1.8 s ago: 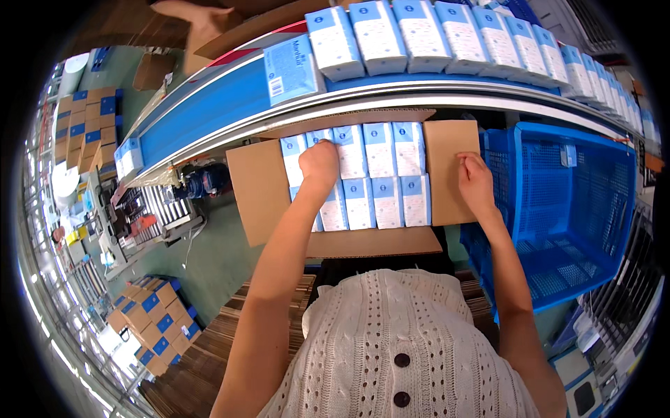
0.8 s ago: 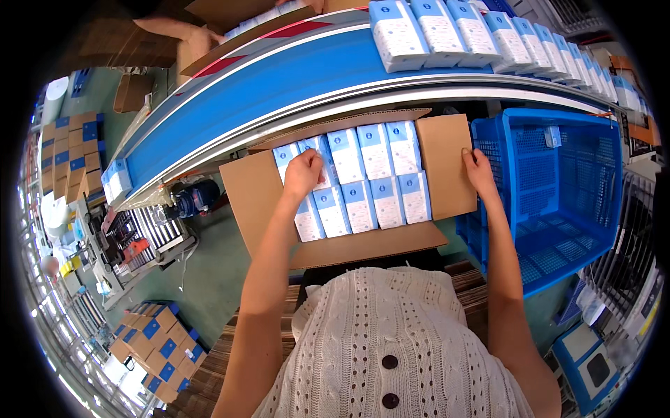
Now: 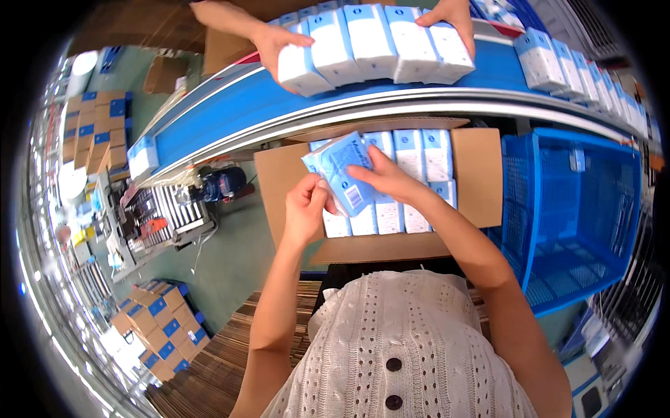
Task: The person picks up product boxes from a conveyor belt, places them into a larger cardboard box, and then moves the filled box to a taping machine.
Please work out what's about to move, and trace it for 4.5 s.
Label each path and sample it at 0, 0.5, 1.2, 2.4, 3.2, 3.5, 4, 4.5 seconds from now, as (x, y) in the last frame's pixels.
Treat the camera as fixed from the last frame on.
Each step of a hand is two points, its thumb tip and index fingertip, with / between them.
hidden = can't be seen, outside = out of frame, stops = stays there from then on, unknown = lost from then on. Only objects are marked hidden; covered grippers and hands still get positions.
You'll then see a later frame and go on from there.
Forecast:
blue and white tissue pack: hidden hidden hidden (416, 172) (403, 174) (390, 173) (392, 179) (397, 177)
left hand: (323, 180)/(328, 194) (314, 175)/(321, 191) (344, 151)/(351, 167) (410, 155)/(395, 118) (404, 158)/(386, 126) (383, 153)/(382, 131) (390, 158)/(374, 130) (396, 159)/(387, 135)
right hand: (349, 168)/(355, 161) (361, 156)/(357, 159) (620, 81)/(622, 83) (444, 173)/(445, 168) (422, 170)/(428, 169) (421, 178)/(420, 168) (411, 197)/(415, 177) (419, 202)/(422, 183)

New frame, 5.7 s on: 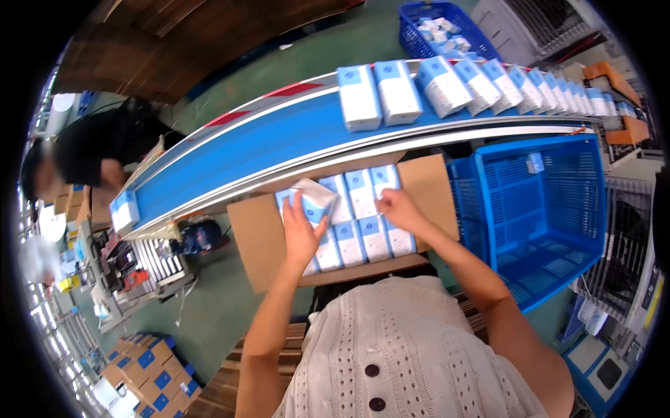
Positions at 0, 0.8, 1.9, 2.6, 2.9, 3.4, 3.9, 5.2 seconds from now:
brown cardboard box: (345, 224) (345, 224) (398, 217) (403, 212) (411, 220) (410, 236) (381, 281) (127, 246)
blue and white tissue pack: (313, 204) (347, 196) (403, 189) hidden hidden hidden hidden hidden
left hand: (321, 218)/(296, 192) (356, 213)/(330, 181) (350, 246)/(319, 233) (425, 267)/(427, 235) (392, 246)/(377, 236) (359, 226)/(338, 220) (294, 298)/(307, 290) (148, 251)/(136, 248)
right hand: (376, 200)/(391, 205) (370, 203)/(368, 202) (515, 192)/(511, 191) (469, 208)/(472, 211) (501, 173)/(500, 179) (500, 215)/(500, 217) (406, 244)/(398, 258) (146, 253)/(151, 252)

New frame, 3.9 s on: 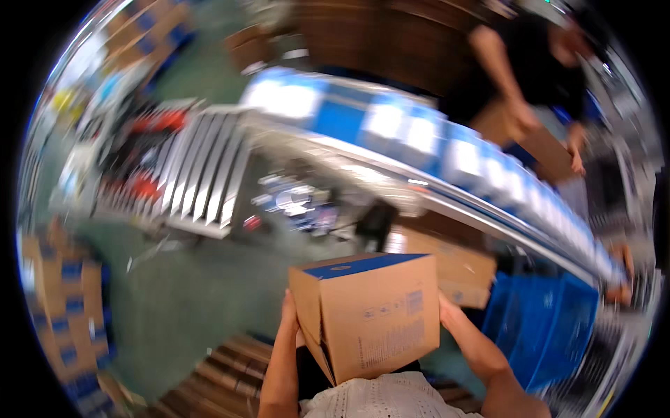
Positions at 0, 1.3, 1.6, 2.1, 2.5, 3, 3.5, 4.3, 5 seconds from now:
brown cardboard box: (366, 313) (163, 140) (174, 148) hidden hidden hidden hidden hidden hidden
brown cardboard box: hidden hidden hidden hidden hidden (612, 323) (548, 259) (551, 285) (551, 290)
left hand: (284, 288)/(297, 289) (176, 159)/(167, 149) (233, 195)/(237, 178) (370, 300)/(379, 297) (473, 320)/(472, 317) (612, 271)/(620, 250) (552, 281)/(568, 264) (562, 328)/(571, 303) (551, 300)/(558, 284)
right hand: (417, 283)/(404, 292) (177, 159)/(180, 163) (308, 323)/(312, 316) unknown

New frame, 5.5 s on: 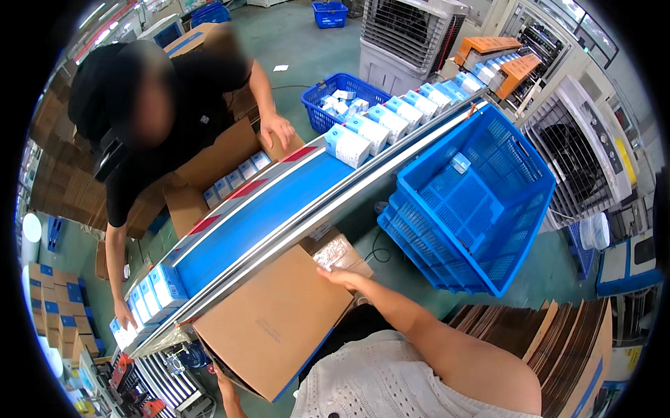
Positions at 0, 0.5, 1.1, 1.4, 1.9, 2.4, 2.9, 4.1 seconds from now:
brown cardboard box: (274, 319) (326, 277) (326, 289) (342, 284) (356, 259) (375, 238) stops
blue and white tissue pack: hidden hidden (433, 105) (433, 105) (436, 96) (439, 91) (439, 91) hidden
blue and white tissue pack: hidden hidden (445, 100) (445, 100) (445, 100) (432, 111) (431, 115) hidden
left hand: (218, 364)/(221, 357) (253, 300)/(265, 293) (255, 327)/(258, 328) (288, 322)/(284, 321) (308, 310)/(295, 300) (345, 264)/(341, 267) (371, 272)/(366, 269) (320, 293)/(327, 304)
right hand: (319, 267)/(326, 268) (281, 331)/(280, 320) (373, 253)/(378, 243) (378, 248)/(378, 247) (428, 122)/(430, 120) (425, 113)/(426, 110) (445, 106)/(446, 109) (434, 189)/(440, 191)

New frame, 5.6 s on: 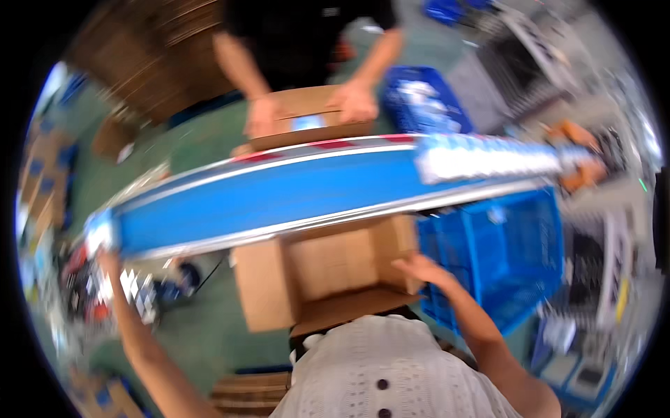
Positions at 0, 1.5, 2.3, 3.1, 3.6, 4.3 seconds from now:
brown cardboard box: (330, 272) (379, 259) (394, 270) stops
row of five tissue packs: hidden (429, 161) (379, 167) (357, 288) (378, 281) (378, 281)
row of five tissue packs: hidden hidden (477, 161) (477, 161) (477, 161) (439, 159)
left hand: (135, 226)/(126, 219) (370, 164)/(357, 149) (320, 171)/(280, 155) (315, 297)/(314, 296) (383, 224)/(378, 211) (348, 155)/(331, 135)
right hand: (400, 267)/(412, 271) (417, 270)/(417, 270) (423, 162)/(439, 154) (396, 287)/(392, 288) (443, 219)/(444, 221) (458, 161)/(461, 163)

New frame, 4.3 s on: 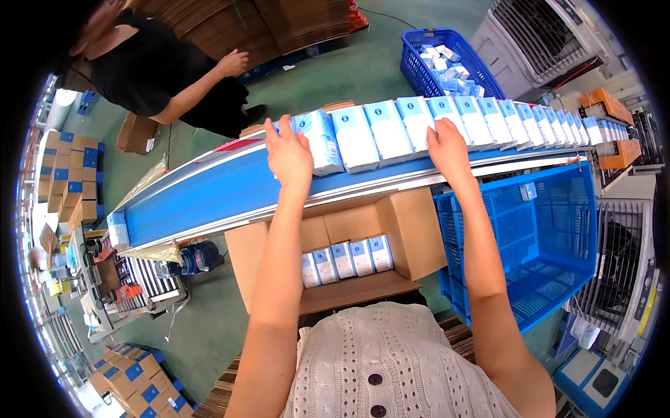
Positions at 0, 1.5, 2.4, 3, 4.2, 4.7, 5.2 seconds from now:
row of five tissue packs: (385, 131) (347, 240) (357, 228) (365, 220) hidden hidden hidden
row of five tissue packs: (513, 123) (513, 123) (369, 238) (381, 265) stops
row of five tissue packs: hidden (522, 121) (522, 121) (522, 121) (407, 253) (388, 225) (433, 213)
left hand: (303, 134)/(283, 117) (315, 244)/(307, 246) (282, 265)/(236, 235) (330, 260)/(344, 246) (337, 265)/(298, 241) (362, 239)/(352, 236) (433, 210)/(431, 225)
right hand: (430, 130)/(436, 132) (367, 239)/(374, 236) (419, 241)/(441, 194) (453, 214)/(452, 215) (432, 236)/(446, 219) (413, 235)/(409, 233) (545, 119)/(546, 124)

